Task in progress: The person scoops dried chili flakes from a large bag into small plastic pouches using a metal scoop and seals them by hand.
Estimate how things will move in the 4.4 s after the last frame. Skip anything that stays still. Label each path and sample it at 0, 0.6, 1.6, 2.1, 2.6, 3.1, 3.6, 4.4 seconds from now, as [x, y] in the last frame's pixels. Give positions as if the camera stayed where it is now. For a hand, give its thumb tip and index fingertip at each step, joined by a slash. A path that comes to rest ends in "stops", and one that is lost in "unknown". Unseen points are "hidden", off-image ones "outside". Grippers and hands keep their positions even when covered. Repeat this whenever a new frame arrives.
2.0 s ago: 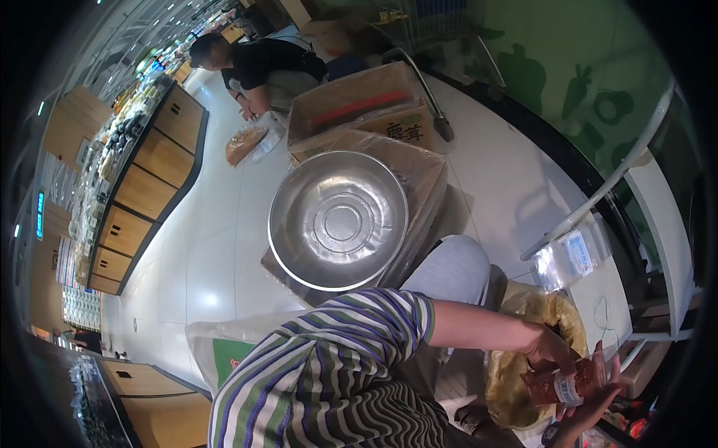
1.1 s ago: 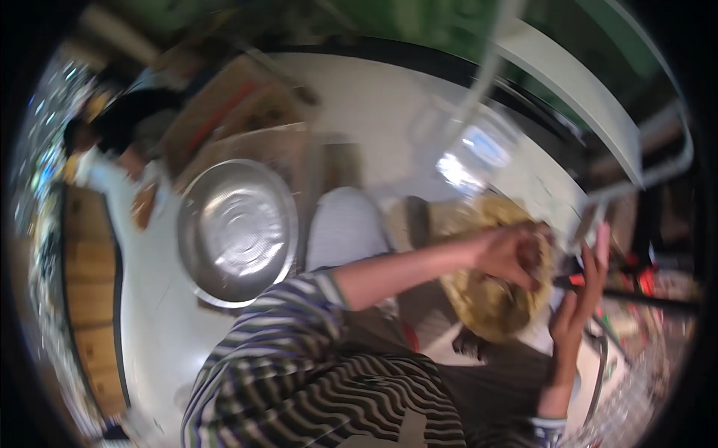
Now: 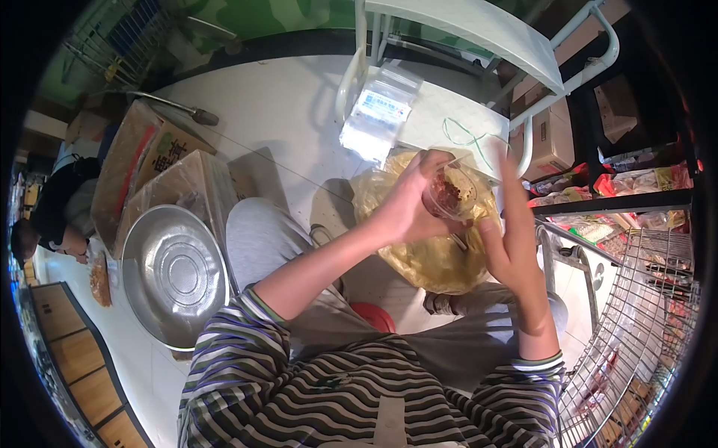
clear pouch of chili flakes: [447, 192] [442, 186] [454, 200] [439, 142] [437, 144] [440, 151] [425, 152] [426, 176]
metal scoop: [455, 236] [455, 236] [455, 236] [434, 215] [431, 211] [431, 207] [441, 207] [466, 222]
left hand: [461, 223]/[456, 168] [464, 216]/[446, 155] [464, 232]/[459, 174] [448, 180]/[429, 130] [448, 180]/[424, 134] [448, 191]/[431, 136] [445, 207]/[421, 136] [454, 174]/[435, 138]
right hand: [485, 213]/[501, 150] [499, 201]/[507, 149] [499, 219]/[509, 170] [453, 230]/[456, 222] [425, 221]/[433, 206] [427, 209]/[433, 199] [448, 223]/[449, 212] [479, 250]/[484, 245]

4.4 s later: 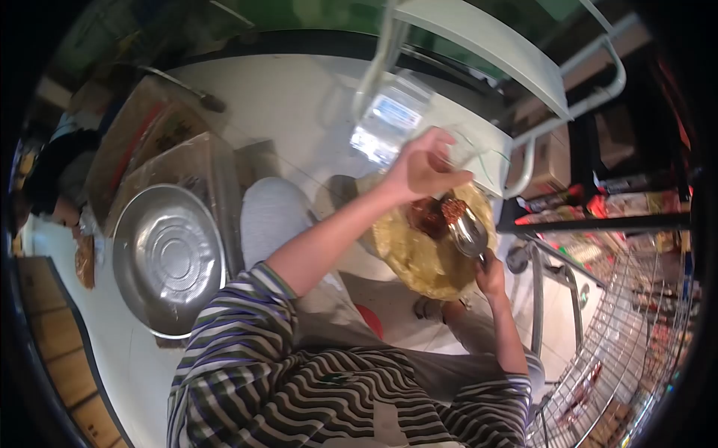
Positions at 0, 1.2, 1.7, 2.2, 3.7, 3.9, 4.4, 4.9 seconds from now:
clear pouch of chili flakes: [440, 179] [449, 222] [456, 225] [461, 223] [465, 223] stops
metal scoop: [466, 231] [501, 245] [497, 239] [500, 233] [505, 232] [511, 230] [529, 228] [528, 233]
left hand: [467, 180]/[451, 144] [445, 245]/[457, 202] [450, 246]/[462, 206] [461, 244]/[467, 200] [475, 245]/[473, 198] [473, 243]/[473, 196] stops
right hand: [476, 259]/[480, 255] [527, 276]/[531, 270] [531, 260]/[532, 252] [543, 254]/[539, 242] [562, 253]/[559, 238] [565, 253]/[563, 235] [579, 257]/[578, 239] [575, 258]/[573, 244]

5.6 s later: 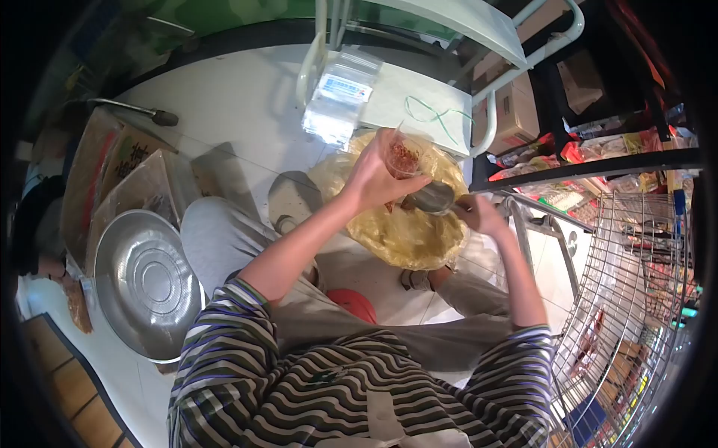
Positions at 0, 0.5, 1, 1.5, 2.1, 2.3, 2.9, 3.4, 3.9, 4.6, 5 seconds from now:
clear pouch of chili flakes: [402, 160] [392, 154] [425, 150] [439, 157] [447, 159] [454, 156] [473, 157] [471, 162] [466, 157] [444, 166] [450, 163]
metal scoop: [433, 198] [423, 213] stops
left hand: [426, 182]/[400, 137] [425, 179]/[400, 133] [445, 177]/[419, 129] [459, 186]/[435, 130] [421, 127]/[424, 129] [419, 124]/[421, 132] [439, 118]/[438, 128] [444, 134]/[440, 138] [466, 202]/[473, 158] [447, 188]/[438, 159] [439, 186]/[436, 161]
right hand: [456, 208]/[454, 207] [442, 191]/[436, 171] [471, 171]/[459, 157] [466, 184]/[464, 185] [490, 168]/[485, 170] [498, 159]/[493, 159] [527, 160]/[515, 158] [518, 172]/[510, 169] [513, 157]/[507, 150] [463, 163]/[486, 125] [474, 169]/[498, 124]

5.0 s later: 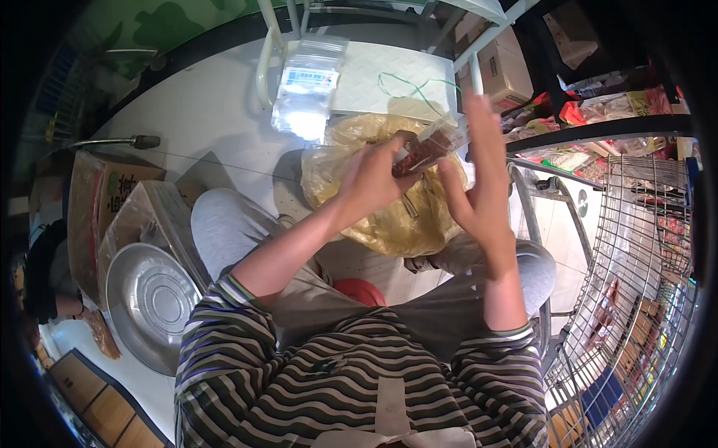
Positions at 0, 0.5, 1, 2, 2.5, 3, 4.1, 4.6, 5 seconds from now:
clear pouch of chili flakes: [426, 148] [418, 156] [427, 148] [421, 149] [417, 146] [418, 148] [421, 159] [419, 167] [409, 169]
left hand: [417, 176]/[411, 147] [422, 173]/[417, 144] [417, 175]/[414, 146] [408, 175]/[409, 143] [397, 160]/[402, 125] [392, 160]/[402, 127] [411, 174]/[411, 141] [421, 197]/[430, 155] [405, 135]/[420, 127]
right hand: [447, 160]/[470, 101] [426, 178]/[438, 115] [445, 168]/[462, 107] [461, 161]/[469, 112] [459, 156]/[466, 134] [454, 160]/[458, 135] [464, 166]/[456, 139] [469, 158]/[463, 149] [462, 148]/[457, 147]

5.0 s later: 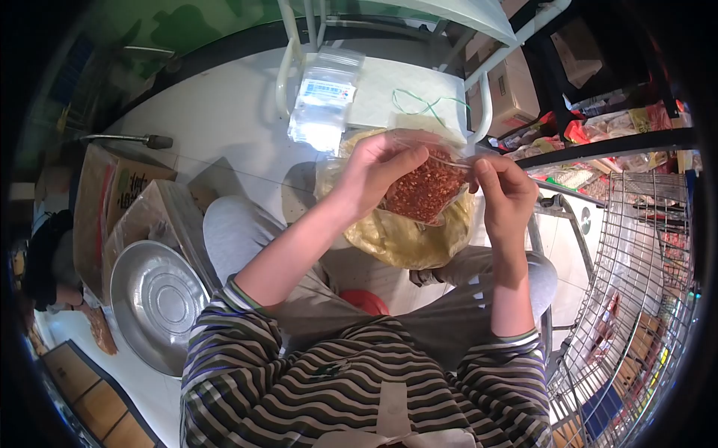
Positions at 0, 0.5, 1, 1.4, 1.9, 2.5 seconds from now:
clear pouch of chili flakes: [424, 183] [416, 184] [414, 195] [414, 198] [414, 198] [412, 184]
left hand: [423, 150]/[435, 143] [416, 147]/[433, 152] [424, 159]/[435, 166] [426, 171]/[433, 175] [418, 164]/[431, 172] [398, 135]/[422, 147]
right hand: [474, 164]/[469, 163] [458, 169]/[458, 161] [449, 175]/[450, 174] unknown

